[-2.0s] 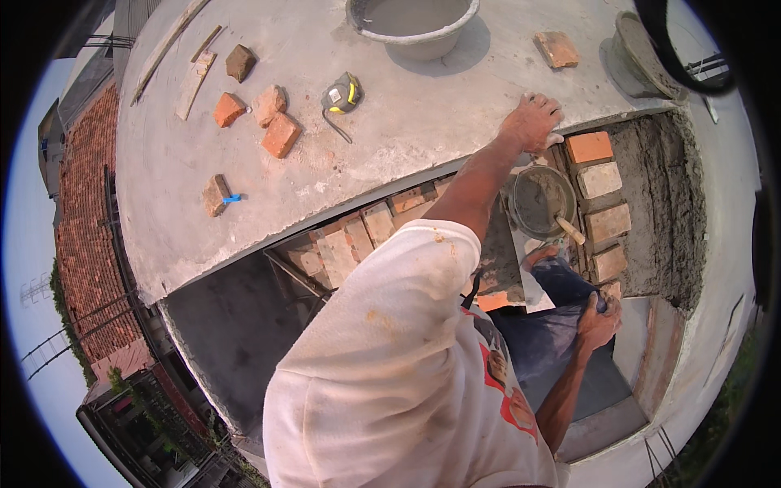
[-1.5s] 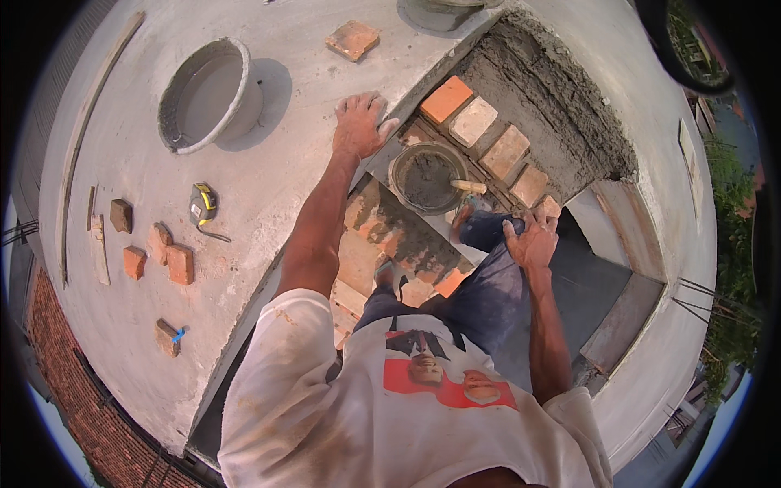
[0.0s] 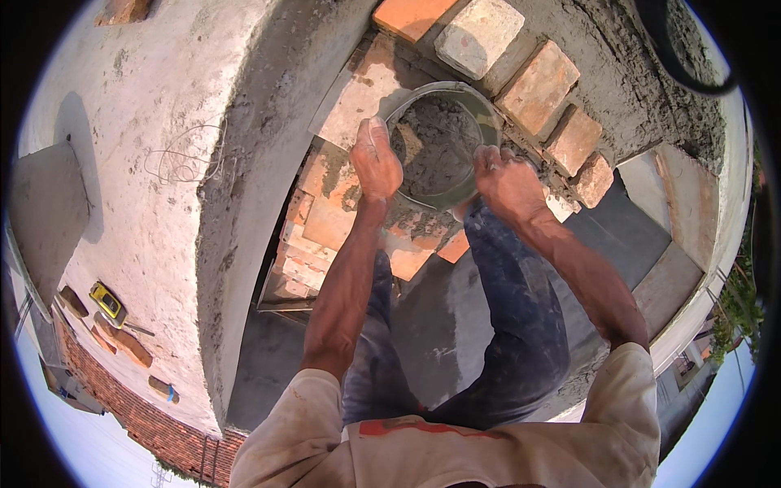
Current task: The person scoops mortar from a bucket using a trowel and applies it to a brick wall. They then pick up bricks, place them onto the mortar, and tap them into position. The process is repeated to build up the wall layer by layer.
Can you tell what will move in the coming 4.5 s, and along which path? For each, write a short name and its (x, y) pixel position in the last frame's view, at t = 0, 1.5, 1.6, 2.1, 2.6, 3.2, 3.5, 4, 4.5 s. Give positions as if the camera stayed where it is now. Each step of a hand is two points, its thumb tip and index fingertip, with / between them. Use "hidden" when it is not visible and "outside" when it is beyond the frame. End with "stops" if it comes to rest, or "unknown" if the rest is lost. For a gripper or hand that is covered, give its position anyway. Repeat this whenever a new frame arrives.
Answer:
small green mortar bucket: (437, 146) (409, 146) (406, 146) (411, 151) (407, 143) (398, 149) (405, 149) (406, 145) (386, 136)
wooden-handled trowel: (470, 149) (449, 152) (474, 102) outside outside outside outside (441, 14) (435, 78)
left hand: (378, 121)/(384, 134) (338, 146)/(336, 139) (347, 153)/(337, 140) (334, 147)/(348, 148) (327, 138)/(343, 143) (321, 143)/(329, 142) (326, 141)/(334, 141) (325, 137)/(339, 133) (320, 142)/(339, 149)
right hand: (489, 180)/(485, 154) (461, 193)/(465, 202) (501, 161)/(499, 167) (546, 21)/(557, 29) (526, 1)/(548, 5) outside/(568, 18) outside (476, 28)/(488, 21) (477, 89)/(482, 73)

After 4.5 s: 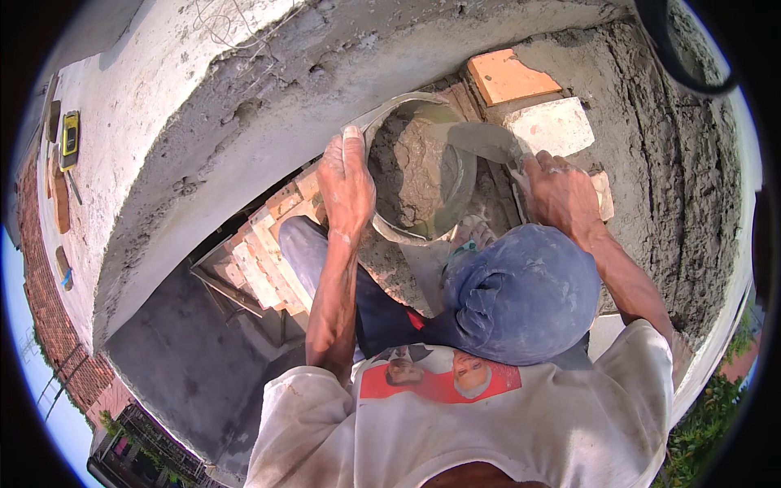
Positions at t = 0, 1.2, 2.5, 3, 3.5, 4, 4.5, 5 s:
small green mortar bucket: (415, 168) (414, 158) (418, 153) (425, 155) (410, 157) (406, 158) (404, 158) (399, 157)
wooden-handled trowel: (491, 144) (416, 192) (550, 51) (569, 42) (545, 79) (560, 92) (558, 102) (547, 109)
left hand: (352, 131)/(363, 152) (336, 125)/(350, 146) (340, 111)/(348, 138) (362, 105)/(364, 135) (327, 116)/(339, 130) (327, 111)/(338, 130) (326, 112)/(338, 125) (322, 108)/(335, 123)
right hand: (524, 175)/(535, 164) (443, 215)/(446, 197) (608, 86)/(590, 59) (620, 68)/(606, 43) (588, 109)/(598, 102) (589, 118)/(601, 144) (566, 126)/(555, 141) (556, 135)/(547, 156)

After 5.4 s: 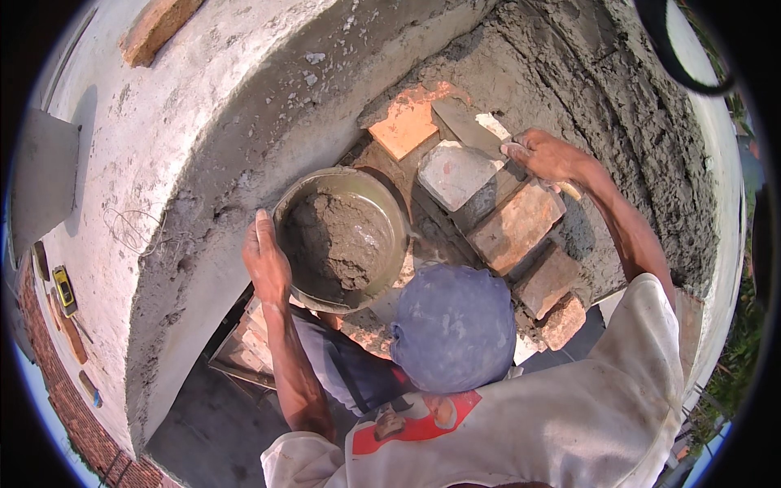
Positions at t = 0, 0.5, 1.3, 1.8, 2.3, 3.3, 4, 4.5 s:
wooden-handled trowel: (473, 131) (449, 194) (376, 271) (411, 217) (463, 145) (440, 145) (494, 164) (502, 164)
left hand: (260, 213)/(272, 218) (271, 205)/(284, 222) (273, 217)/(285, 232) (259, 217)/(274, 220) (259, 212)/(269, 216) stops
right hand: (503, 147)/(525, 164) (499, 207)/(505, 190) (416, 276)/(421, 263) (456, 253)/(459, 242) (464, 170)/(445, 184) (433, 172)/(418, 189) (494, 195)/(480, 210) (552, 193)/(556, 186)

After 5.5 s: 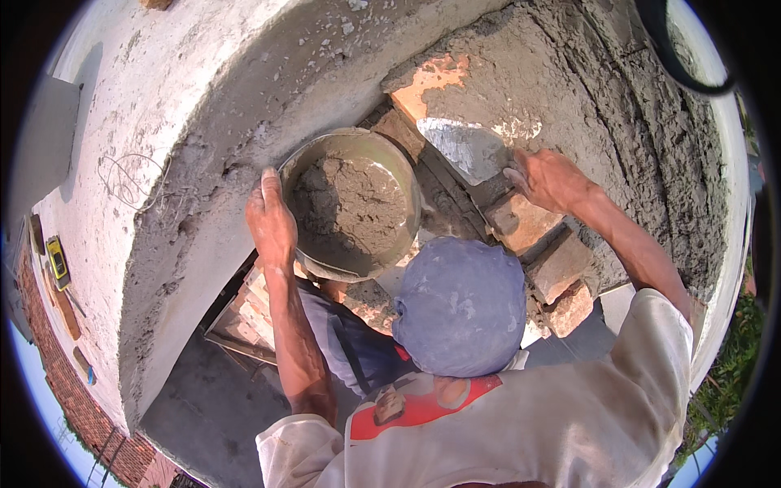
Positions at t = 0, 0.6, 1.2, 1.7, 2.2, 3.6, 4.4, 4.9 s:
small green mortar bucket: (349, 204) (354, 215) (359, 197) (355, 203) (361, 217) (346, 203) (375, 204) (386, 216)
wooden-handled trowel: (470, 151) (385, 219) (395, 226) (586, 126) (417, 174) (459, 204) (511, 173) (527, 198)
left hand: (265, 170)/(274, 183) (281, 183)/(294, 196) (281, 166)/(292, 175) (277, 163)/(285, 167) (313, 171)/(314, 194) (262, 174)/(278, 175) (313, 157)/(311, 169) (345, 177)/(337, 194)
right hand: (513, 173)/(523, 163) (429, 231)/(428, 214) (448, 254)/(453, 243) (595, 193)/(607, 173) (469, 187)/(471, 180) (518, 247)/(520, 248) (516, 205)/(502, 228) (529, 224)/(507, 238)

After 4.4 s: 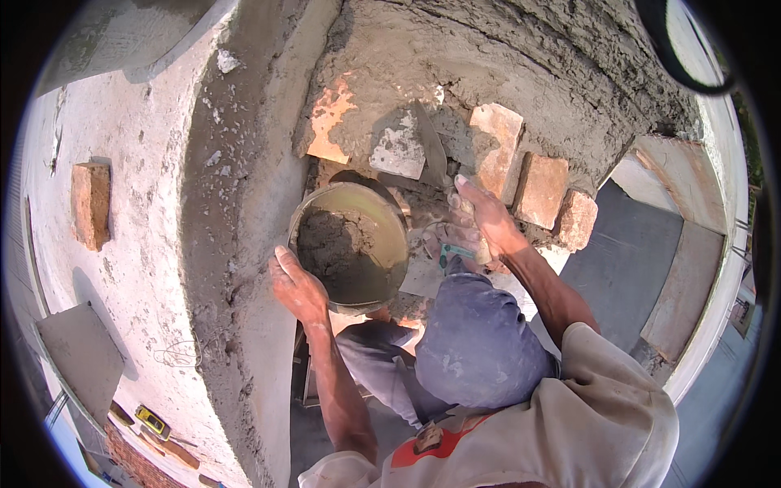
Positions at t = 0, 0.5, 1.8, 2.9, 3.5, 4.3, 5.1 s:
small green mortar bucket: (348, 248) (361, 252) (363, 254) (354, 261) (350, 264) (351, 271) (342, 261)
wooden-handled trowel: (434, 152) (462, 164) (459, 117) (422, 227) (371, 241) (388, 230) (358, 290)
left hand: (279, 249)/(287, 252) (310, 248)/(316, 259) (324, 249)/(324, 256) (309, 247)/(312, 257) (285, 248)/(295, 256) (296, 268)/(309, 275) (272, 273)/(283, 269)
right hand: (455, 177)/(456, 203) (477, 184)/(465, 209) (498, 134)/(511, 129) (477, 263)/(476, 239) (402, 272)/(399, 255) (429, 257)/(425, 249) (394, 311)/(399, 299)

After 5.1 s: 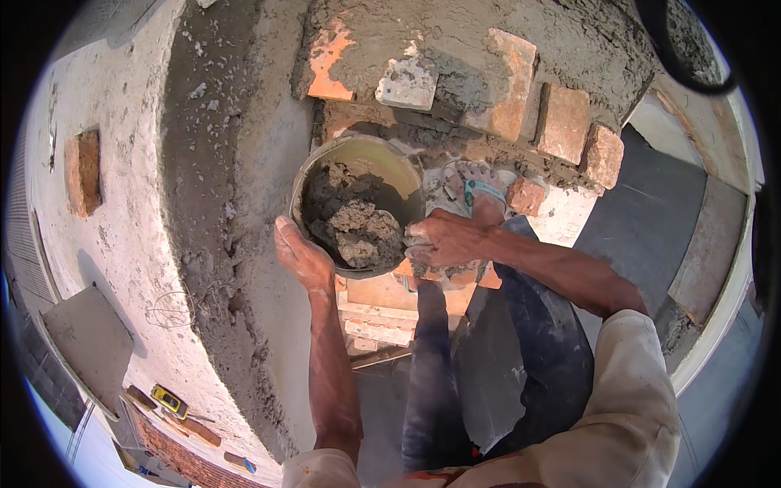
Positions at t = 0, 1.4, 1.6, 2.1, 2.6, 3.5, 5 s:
small green mortar bucket: (356, 205) (361, 202) (374, 199) (373, 285) outside (128, 400) (129, 429)
wooden-handled trowel: (376, 235) (456, 2) (549, 28) (567, 167) outside (120, 327) (166, 426)
left hand: (280, 223)/(293, 220) (290, 209)/(304, 219) (302, 200)/(313, 216) (325, 286)/(321, 287) outside (97, 397)/(88, 390) (108, 432)/(131, 439)
right hand: (417, 256)/(421, 244) (476, 38)/(483, 25) (547, 65)/(554, 65) (593, 230)/(595, 222) outside (172, 350)/(169, 324) (209, 451)/(231, 437)

